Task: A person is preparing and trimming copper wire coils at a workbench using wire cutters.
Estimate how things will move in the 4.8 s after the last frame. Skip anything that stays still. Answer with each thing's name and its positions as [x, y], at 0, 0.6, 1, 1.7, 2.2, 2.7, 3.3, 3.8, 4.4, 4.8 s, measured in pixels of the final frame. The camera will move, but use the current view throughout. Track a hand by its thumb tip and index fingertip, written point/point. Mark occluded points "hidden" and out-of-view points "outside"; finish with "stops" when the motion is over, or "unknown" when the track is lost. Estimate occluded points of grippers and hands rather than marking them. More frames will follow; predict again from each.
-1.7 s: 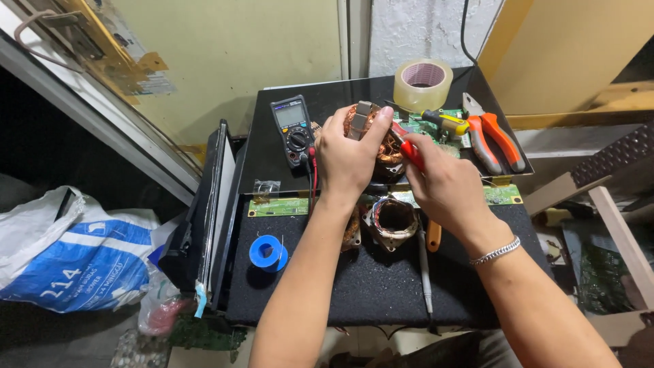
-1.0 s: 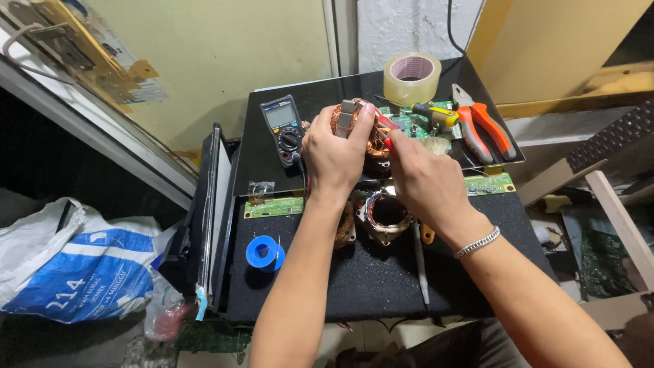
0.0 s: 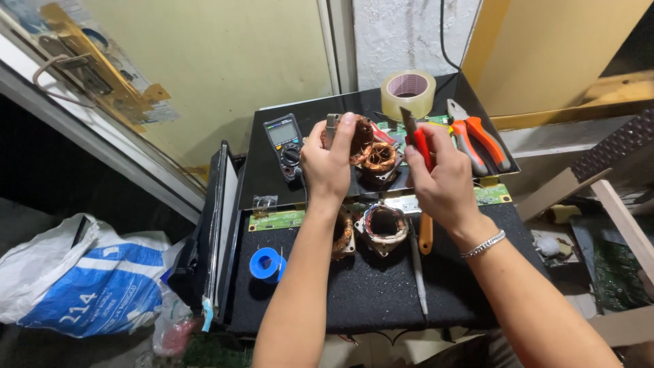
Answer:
copper-wound motor stator: [347, 134] [393, 142] [391, 139] [356, 134] [355, 135] [386, 139] [394, 142] [330, 118] [346, 130] [358, 138]
red utility knife: [418, 144] [425, 160] [427, 157] [443, 132] [460, 163] [479, 201] [479, 201] [447, 183] [443, 132] [412, 148]
left hand: [353, 117]/[350, 127] [405, 135]/[386, 117] [405, 137]/[383, 113] [328, 112]/[352, 121] [333, 113]/[348, 115] [416, 158]/[382, 107] [420, 171]/[383, 105] [319, 115]/[323, 107] [319, 110]/[335, 121] [359, 119]/[350, 124]
right hand: [414, 147]/[414, 132] [408, 143]/[419, 142] [413, 153]/[416, 131] [432, 137]/[446, 119] [419, 156]/[419, 138] [401, 146]/[396, 117] [416, 148]/[409, 117] [433, 161]/[446, 159] [431, 136]/[438, 125] [414, 159]/[407, 143]

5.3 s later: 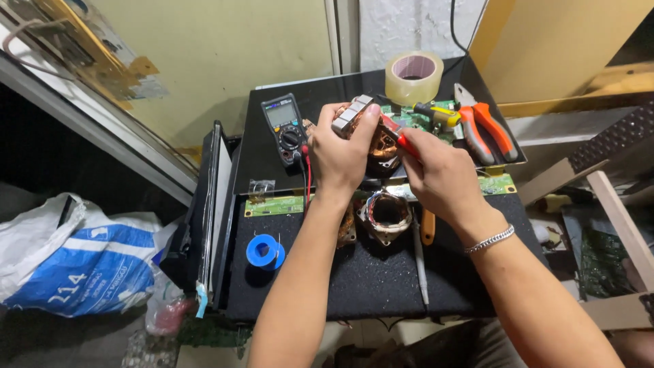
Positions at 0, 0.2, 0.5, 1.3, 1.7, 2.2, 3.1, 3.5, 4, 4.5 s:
copper-wound motor stator: [357, 121] [362, 123] [364, 122] [367, 125] [369, 123] [364, 121] [357, 116] [362, 118] [361, 121] [369, 132]
red utility knife: [405, 143] [403, 148] [404, 153] [406, 162] [402, 153] [410, 152] [411, 156] [403, 155] [411, 173] [434, 143]
left hand: [377, 109]/[355, 112] [384, 116]/[358, 115] [388, 118]/[360, 114] [387, 117]/[366, 113] [389, 114]/[367, 107] [378, 107]/[359, 105] [371, 104]/[353, 101] [381, 107]/[357, 103] [375, 106]/[363, 108] [368, 95]/[378, 107]
right hand: [401, 150]/[397, 136] [401, 159]/[401, 147] [397, 162]/[400, 152] [394, 167]/[398, 156] [389, 158]/[391, 145] [394, 156]/[390, 135] [394, 149]/[389, 139] [389, 156]/[389, 140] [390, 152]/[384, 145] [424, 130]/[424, 117]

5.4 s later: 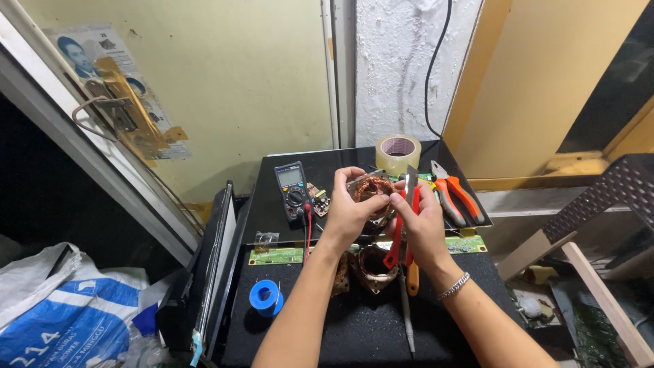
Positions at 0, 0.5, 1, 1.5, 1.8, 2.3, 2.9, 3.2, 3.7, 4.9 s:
copper-wound motor stator: [372, 194] [383, 198] [376, 194] [379, 197] [381, 196] [378, 197] [379, 193] [376, 195] [399, 185] [355, 181]
red utility knife: [404, 212] [414, 211] [409, 215] [418, 205] [416, 206] [410, 213] [412, 209] [406, 213] [422, 209] hidden
left hand: [393, 201]/[367, 175] [392, 199]/[379, 178] [396, 206]/[379, 182] [385, 204]/[373, 182] [388, 203]/[379, 182] [382, 202]/[373, 182] [383, 197]/[376, 178] [376, 198]/[370, 183] [389, 181]/[382, 178] [345, 166]/[352, 179]
right hand: [393, 197]/[395, 188] [403, 190]/[405, 184] [394, 192]/[401, 181] [399, 199]/[410, 202] [401, 196]/[405, 189] [396, 195]/[401, 189] [401, 192]/[409, 189] [392, 194]/[401, 191] [424, 178]/[426, 181] unknown

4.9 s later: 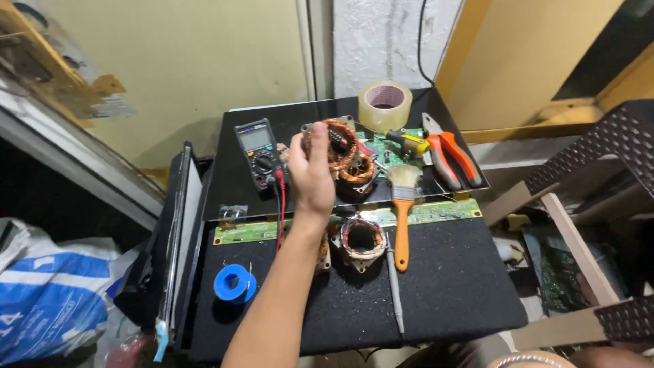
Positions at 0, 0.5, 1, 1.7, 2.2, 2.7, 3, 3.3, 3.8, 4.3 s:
copper-wound motor stator: [333, 144] [330, 138] [326, 137] [326, 117] [331, 100] [336, 117] [325, 122] [324, 125] stops
red utility knife: hidden hidden hidden [375, 129] [386, 118] [387, 118] [364, 134] [357, 138] [353, 138] [352, 141]
left hand: [321, 125]/[330, 141] [316, 119]/[328, 137] [309, 120]/[319, 139] [319, 94]/[314, 117] [319, 78]/[318, 100] [331, 96]/[322, 117] [317, 98]/[316, 119] [322, 103]/[313, 118] [335, 113]/[314, 122] [333, 114]/[314, 122]

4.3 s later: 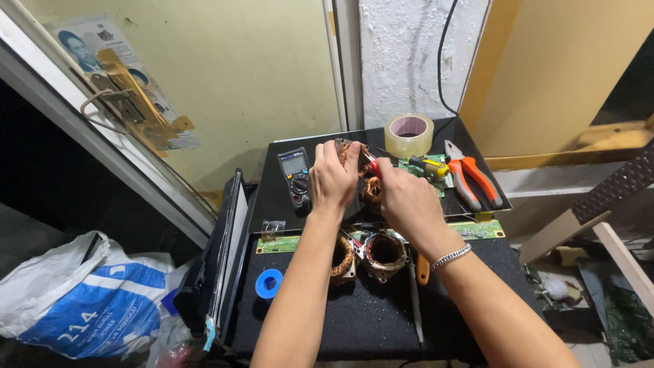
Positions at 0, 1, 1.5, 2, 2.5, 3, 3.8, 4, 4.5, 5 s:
copper-wound motor stator: [347, 155] [362, 156] [351, 153] [361, 159] [375, 166] [349, 156] [370, 166] [370, 167] [371, 165] [374, 158]
red utility knife: [373, 166] [383, 172] [387, 174] [385, 175] [386, 185] [401, 191] [401, 176] stops
left hand: [357, 144]/[342, 150] [370, 151]/[351, 144] [353, 146]/[339, 142] [368, 151]/[347, 144] [388, 169]/[363, 146] [344, 147]/[338, 146] [376, 159]/[365, 149] [376, 162]/[364, 150] [371, 151]/[370, 148] [375, 157]/[362, 143]
right hand: [385, 182]/[380, 170] [384, 186]/[385, 173] [387, 189]/[386, 173] [387, 191]/[388, 177] [389, 194]/[389, 183] [393, 189]/[389, 185] [380, 172]/[390, 162] [380, 171]/[389, 162] [382, 165]/[390, 161] [387, 161]/[395, 162]

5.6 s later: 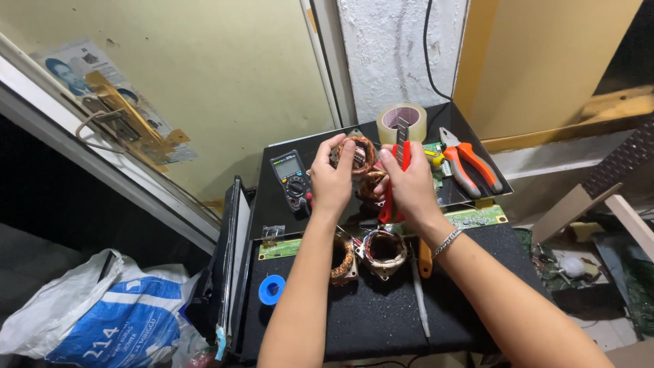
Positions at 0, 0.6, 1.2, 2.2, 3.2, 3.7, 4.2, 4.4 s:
copper-wound motor stator: [355, 154] [367, 155] [337, 156] [346, 159] [348, 156] [352, 160] [348, 159] [342, 157]
red utility knife: [395, 169] [397, 171] [376, 165] [374, 169] [377, 172] [377, 170] [380, 178] [391, 159]
left hand: [354, 144]/[345, 137] [363, 145]/[356, 139] [336, 148]/[322, 142] [352, 155]/[336, 143] [348, 157]/[333, 143] [350, 164]/[335, 146] [348, 164]/[333, 144] [339, 156]/[320, 141]
right hand: [382, 152]/[388, 150] [382, 153]/[388, 150] [374, 173]/[369, 152] [374, 182]/[380, 175] [378, 183]/[379, 174] [380, 180]/[380, 173] [382, 184]/[386, 183] [383, 172]/[388, 165]

